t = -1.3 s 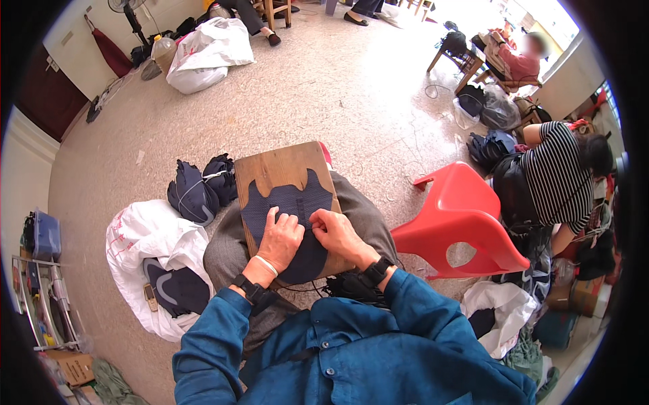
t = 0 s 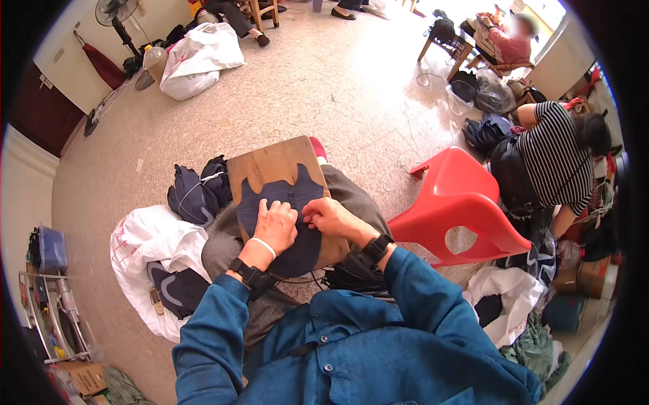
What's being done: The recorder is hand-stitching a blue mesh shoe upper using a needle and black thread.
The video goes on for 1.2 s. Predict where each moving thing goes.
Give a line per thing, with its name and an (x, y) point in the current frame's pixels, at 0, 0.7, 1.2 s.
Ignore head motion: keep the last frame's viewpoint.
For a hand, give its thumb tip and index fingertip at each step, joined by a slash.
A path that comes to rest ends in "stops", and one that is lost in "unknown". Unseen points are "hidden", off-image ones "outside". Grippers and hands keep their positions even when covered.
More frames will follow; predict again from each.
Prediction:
left hand: (292, 226)/(290, 220) (258, 243)/(254, 244) (292, 246)/(289, 246)
right hand: (317, 215)/(305, 213) (319, 227)/(312, 221) (350, 243)/(351, 233)

